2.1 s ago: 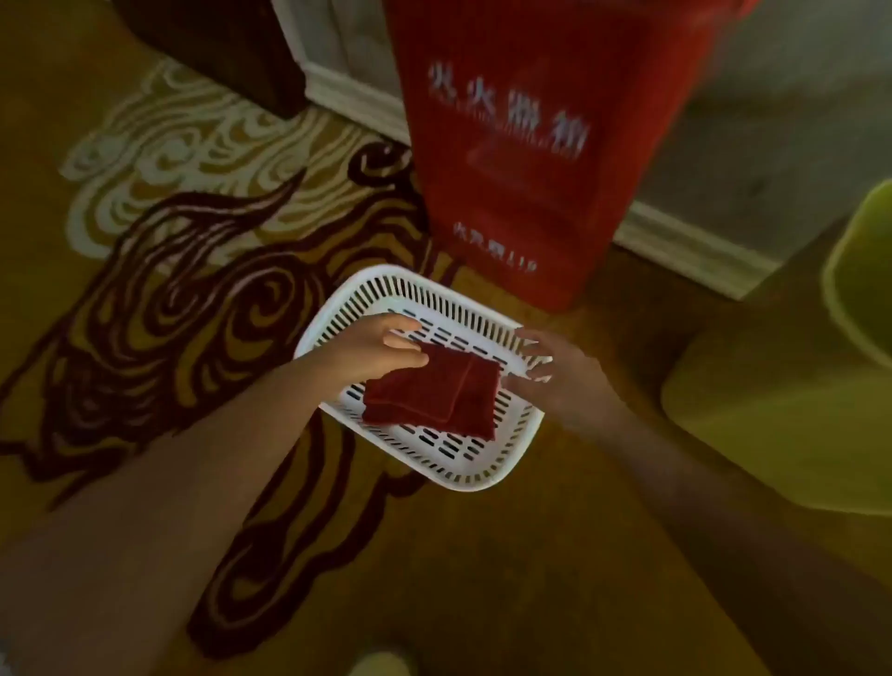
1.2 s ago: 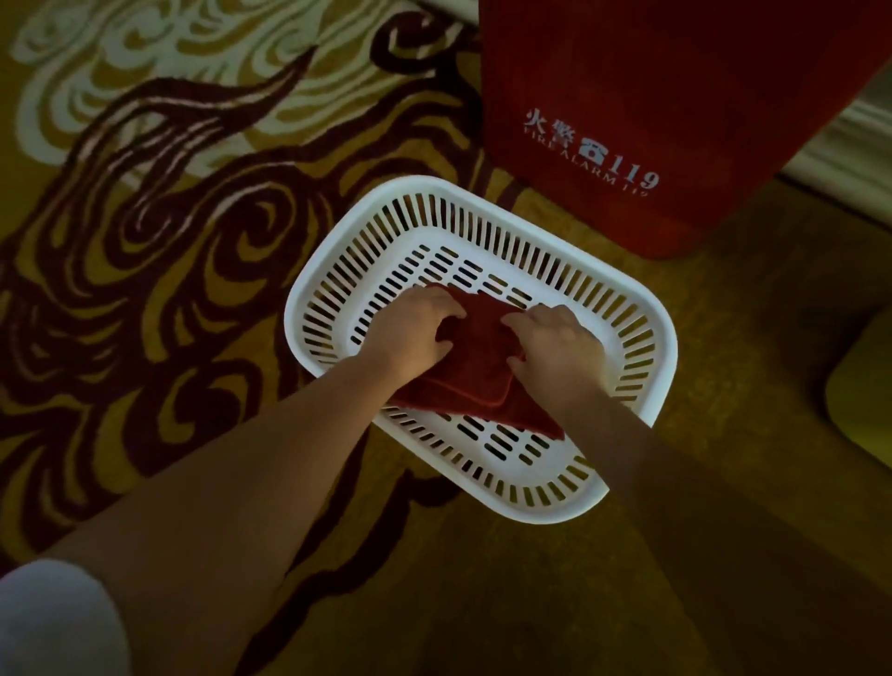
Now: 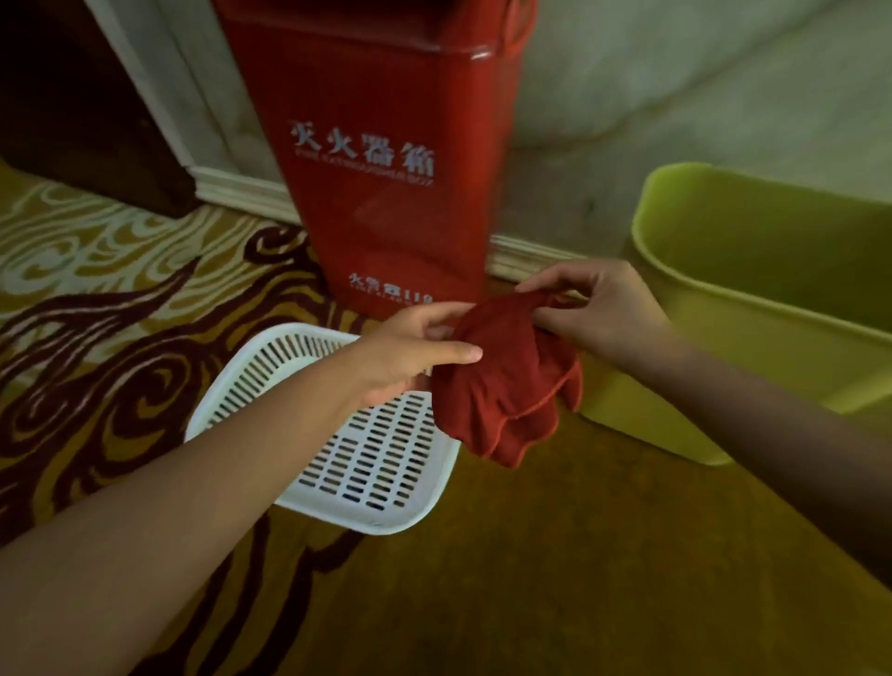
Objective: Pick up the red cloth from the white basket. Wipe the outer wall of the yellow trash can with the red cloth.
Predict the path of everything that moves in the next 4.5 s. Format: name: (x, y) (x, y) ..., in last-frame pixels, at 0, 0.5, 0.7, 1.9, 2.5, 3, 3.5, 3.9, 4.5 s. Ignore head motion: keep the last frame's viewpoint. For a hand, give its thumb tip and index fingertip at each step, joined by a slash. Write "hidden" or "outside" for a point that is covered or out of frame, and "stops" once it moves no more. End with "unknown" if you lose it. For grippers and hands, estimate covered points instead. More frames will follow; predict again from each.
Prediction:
red cloth: (506, 374) (716, 423) (737, 445) outside outside (829, 328) (837, 349) (827, 399) (843, 455)
yellow plastic trash can: (753, 307) (753, 307) (753, 307) (736, 353) (684, 377) (669, 374) (676, 378) (659, 373) (672, 373)
left hand: (480, 355)/(494, 310) (678, 403)/(680, 357) (704, 432)/(693, 384) (859, 279)/(864, 269) (727, 270)/(719, 258) (706, 266)/(709, 261) (723, 268)/(723, 267) (691, 261)/(683, 263) (718, 263)/(710, 264)
right hand: (530, 317)/(510, 288) (744, 460)/(756, 359) (753, 473)/(786, 399) outside outside (810, 385)/(822, 313) (811, 313)/(821, 262) (767, 362)/(805, 315) (861, 421)/(879, 390)

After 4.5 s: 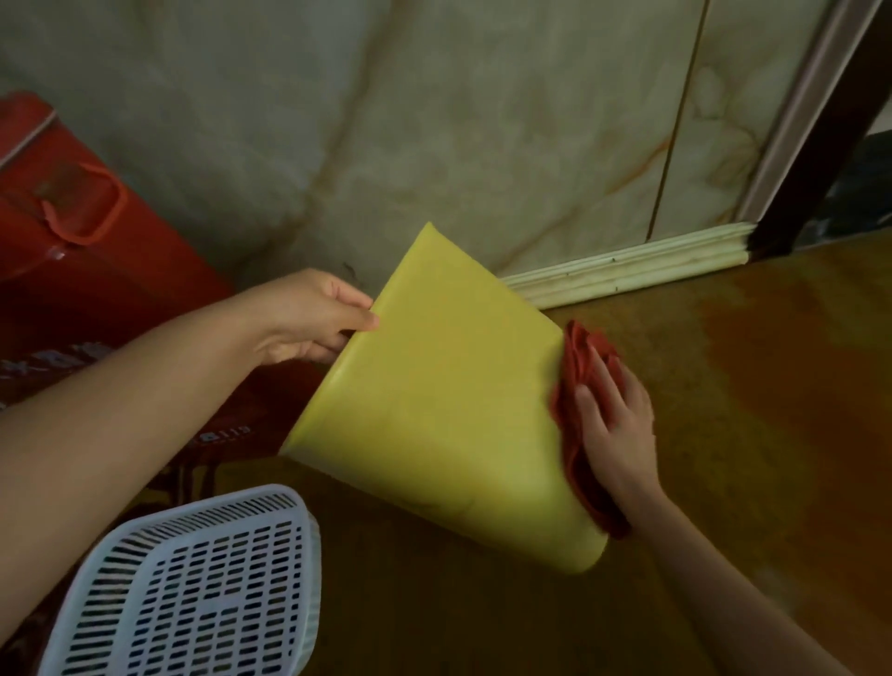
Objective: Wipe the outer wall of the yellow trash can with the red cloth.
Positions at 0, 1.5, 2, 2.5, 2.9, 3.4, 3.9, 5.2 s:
red cloth: (588, 418) (584, 381) (552, 301) (574, 381) (467, 311) (596, 378) (566, 335) (508, 336)
yellow plastic trash can: (449, 404) (465, 334) (475, 354) (428, 352) (455, 345) (447, 335) (447, 324) (484, 320)
left hand: (382, 322)/(393, 317) (371, 376)/(360, 389) (512, 215)/(480, 227) (365, 304)/(346, 313) (386, 299)/(378, 325) (433, 240)/(436, 252) (410, 309)/(434, 312) (466, 265)/(466, 307)
right hand: (583, 384)/(593, 343) (577, 355)/(586, 337) (532, 265)/(547, 204) (553, 338)/(561, 310) (421, 272)/(430, 224) (569, 345)/(574, 310) (544, 321)/(568, 287) (483, 299)/(486, 253)

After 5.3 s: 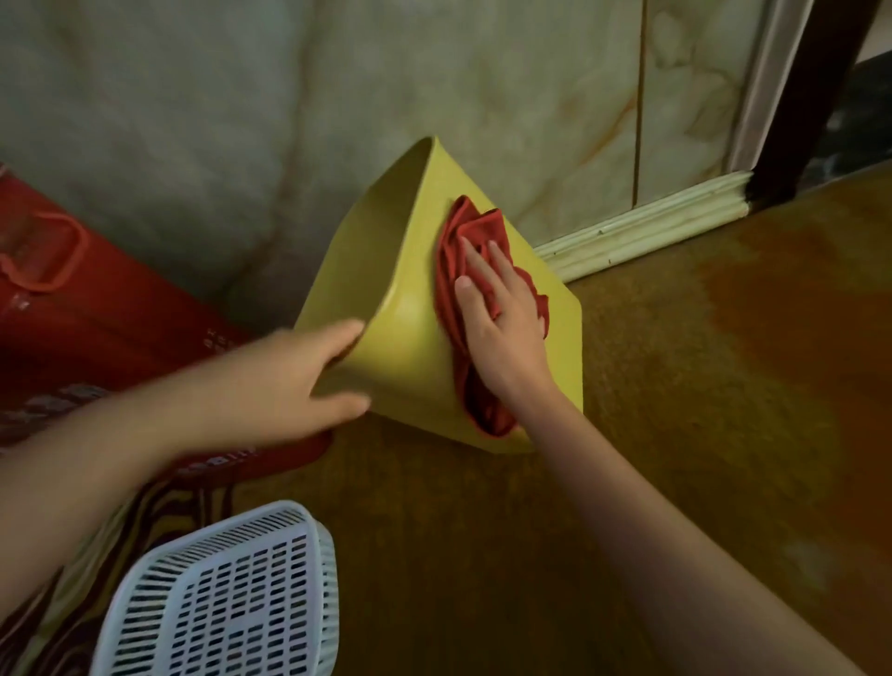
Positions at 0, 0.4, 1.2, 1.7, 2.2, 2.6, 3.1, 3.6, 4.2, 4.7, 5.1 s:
red cloth: (486, 309) (506, 312) (538, 317) (568, 409) (544, 381) (489, 289) (578, 401) (579, 415) (571, 418) (548, 408) (546, 443)
yellow plastic trash can: (439, 307) (440, 336) (453, 358) (446, 372) (423, 358) (408, 341) (436, 344) (442, 356) (447, 348) (437, 311) (450, 318)
left hand: (383, 398)/(378, 377) (417, 331)/(445, 323) (492, 237)/(450, 264) (500, 216)/(497, 243) (422, 421)/(361, 426) (420, 303)/(389, 320) (535, 319)/(505, 330) (394, 394)/(423, 384) (386, 337)/(401, 330) (369, 235)/(378, 231) (397, 323)/(418, 304)
right hand: (460, 268)/(459, 232) (518, 253)/(507, 215) (561, 273)/(550, 243) (565, 346)/(558, 343) (556, 315)/(534, 314) (477, 246)/(472, 210) (597, 332)/(583, 340) (606, 355)/(592, 361) (557, 404)/(586, 372) (551, 377)/(578, 351) (546, 424)/(572, 394)

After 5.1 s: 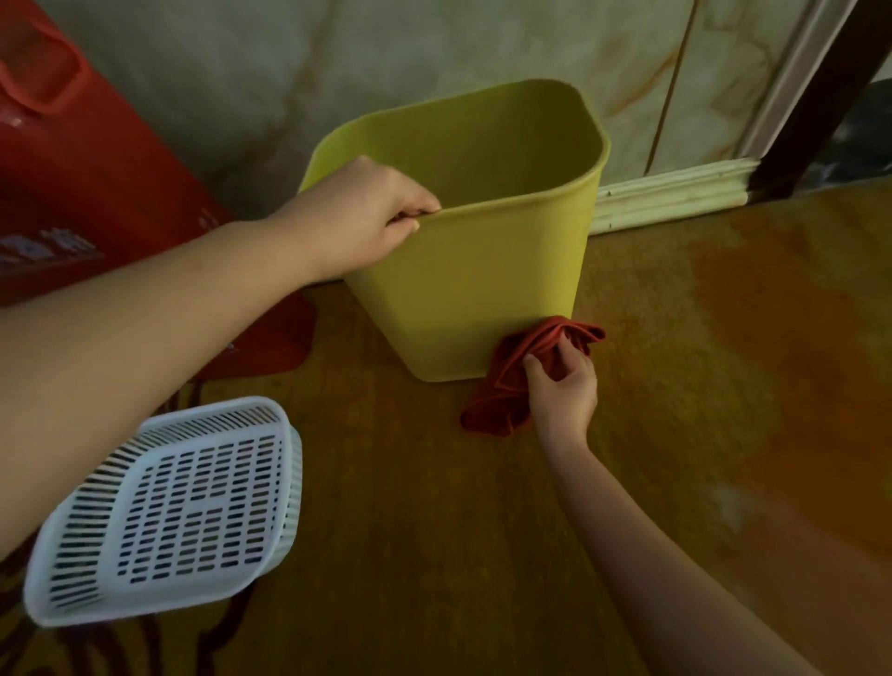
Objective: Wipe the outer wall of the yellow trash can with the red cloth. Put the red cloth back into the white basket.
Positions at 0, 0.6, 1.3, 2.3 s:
red cloth: (527, 371) (427, 479) (229, 438) (146, 497)
left hand: (418, 215)/(440, 202) (435, 450)/(436, 456) (179, 426)/(212, 415) (95, 516)/(96, 494)
right hand: (531, 352)/(559, 331) (415, 465)/(424, 405) (287, 409)/(277, 388) (195, 458)/(174, 443)

